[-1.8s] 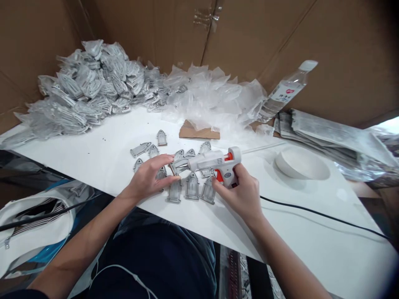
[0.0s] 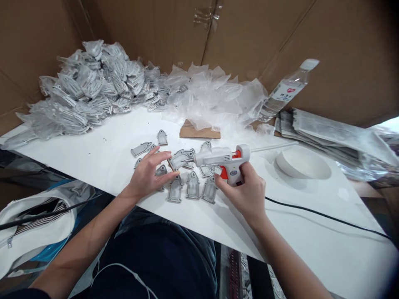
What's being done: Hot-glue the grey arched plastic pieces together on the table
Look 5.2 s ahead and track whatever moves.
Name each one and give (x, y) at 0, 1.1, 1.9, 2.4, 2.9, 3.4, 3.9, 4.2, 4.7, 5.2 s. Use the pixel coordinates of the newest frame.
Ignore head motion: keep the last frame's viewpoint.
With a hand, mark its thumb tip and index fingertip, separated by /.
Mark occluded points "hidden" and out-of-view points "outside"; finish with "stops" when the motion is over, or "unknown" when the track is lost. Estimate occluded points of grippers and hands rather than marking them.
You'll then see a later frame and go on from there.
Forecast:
white hot glue gun: (229, 161) (240, 155) (236, 154) (231, 156) (230, 157) (231, 157) (230, 157) (231, 157) (225, 161) (224, 161)
grey arched plastic piece: (181, 159) (172, 151) (170, 147) stops
left hand: (178, 173)/(172, 156) (180, 166)/(179, 149) (173, 161)/(174, 142) (173, 162)/(173, 144) (175, 164)/(175, 147) (176, 166)/(176, 149) (176, 165)/(175, 149) (177, 165)/(175, 148) (182, 169)/(178, 152) (181, 169)/(177, 151)
right hand: (219, 174)/(236, 177) (228, 168)/(246, 174) (224, 169)/(243, 174) (223, 171)/(238, 174) (222, 171)/(236, 173) (223, 171)/(237, 172) (222, 171)/(236, 172) (221, 172)/(238, 173) (219, 175)/(234, 177) (219, 176)/(233, 176)

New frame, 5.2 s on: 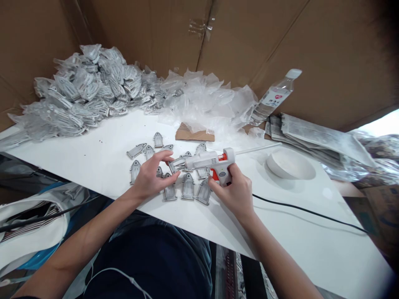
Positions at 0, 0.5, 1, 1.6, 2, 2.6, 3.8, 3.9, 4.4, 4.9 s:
white hot glue gun: (218, 163) (218, 163) (219, 163) (217, 163) (222, 161) (231, 156) (225, 159) (222, 159) (214, 163) (214, 164)
grey arched plastic piece: (177, 164) (177, 164) (177, 164) (176, 164) (177, 159) (170, 160) (166, 161) (166, 161) hidden hidden
grey arched plastic piece: (187, 156) (187, 156) (187, 156) (187, 156) (187, 156) (187, 156) (176, 163) (176, 162) (173, 161) (173, 161)
left hand: (177, 170)/(172, 153) (177, 170)/(172, 153) (177, 170)/(172, 153) (177, 170)/(172, 153) (175, 167)/(170, 149) (170, 165)/(168, 148) (177, 174)/(174, 138) (177, 174)/(174, 137) (176, 174)/(170, 137) (176, 173)/(171, 138)
right hand: (213, 177)/(226, 177) (212, 177)/(225, 177) (213, 177)/(226, 178) (210, 177)/(225, 179) (213, 174)/(230, 177) (218, 169)/(234, 174) (216, 172)/(231, 175) (214, 173)/(230, 176) (211, 177)/(224, 177) (211, 179)/(223, 177)

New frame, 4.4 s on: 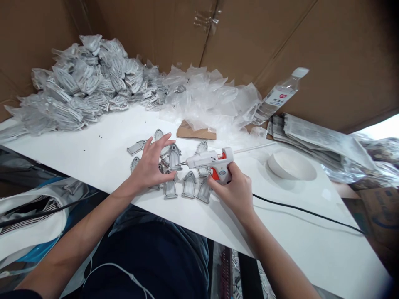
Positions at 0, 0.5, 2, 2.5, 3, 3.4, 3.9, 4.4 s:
left hand: (177, 171)/(173, 134) (177, 171)/(173, 135) (177, 173)/(174, 159) (177, 171)/(175, 158) (177, 171)/(175, 158) (176, 171)/(175, 159) (176, 170)/(176, 149) (174, 169)/(173, 146)

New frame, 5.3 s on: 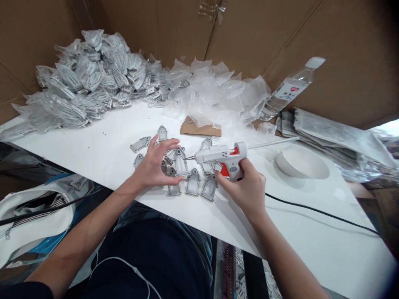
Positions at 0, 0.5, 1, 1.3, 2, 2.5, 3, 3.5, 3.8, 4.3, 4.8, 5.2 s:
grey arched plastic piece: (181, 164) (176, 153) (180, 161) (182, 166) (182, 167) (182, 167) (182, 167) stops
left hand: (183, 177)/(181, 145) (179, 164)/(172, 136) (183, 175)/(179, 141) (184, 182)/(182, 145) (184, 182)/(183, 145) (184, 182)/(184, 146) (184, 184)/(183, 147) (183, 176)/(181, 143) (183, 176)/(182, 142) (183, 177)/(184, 143) stops

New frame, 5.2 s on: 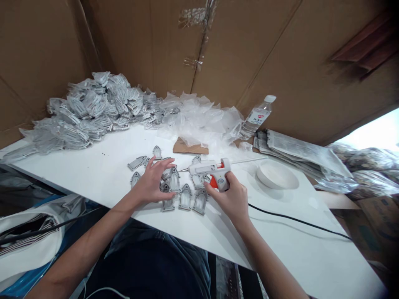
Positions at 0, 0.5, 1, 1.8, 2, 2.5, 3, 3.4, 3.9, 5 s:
white hot glue gun: (214, 171) (215, 170) (214, 171) (213, 171) (214, 170) (227, 167) (233, 166) stops
grey arched plastic piece: (175, 180) (175, 177) (172, 175) (171, 172) (174, 178) (176, 173) (180, 177) stops
left hand: (174, 191)/(175, 164) (174, 187)/(175, 154) (172, 184)/(166, 153) (172, 181)/(164, 153) (175, 189)/(173, 161) (178, 183)/(173, 153) (179, 181)/(183, 152) (181, 144)/(181, 139) (186, 151)/(188, 138) (190, 178)/(203, 172)
right hand: (208, 182)/(224, 185) (209, 181)/(224, 184) (209, 182)/(223, 184) (208, 182)/(223, 185) (209, 182)/(223, 184) (215, 174)/(230, 182) (220, 172)/(232, 181) (220, 172)/(230, 181) (218, 173)/(233, 182) (229, 171)/(238, 176)

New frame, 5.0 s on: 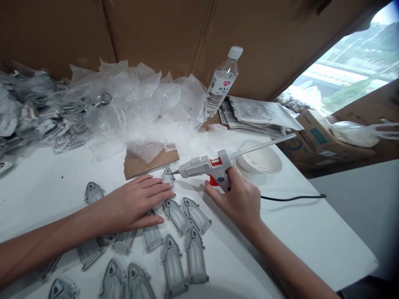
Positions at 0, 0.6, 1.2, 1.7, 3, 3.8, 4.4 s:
left hand: (163, 219)/(178, 195) (161, 219)/(174, 195) (162, 221)/(172, 195) (161, 219)/(169, 196) (158, 215)/(165, 200) stops

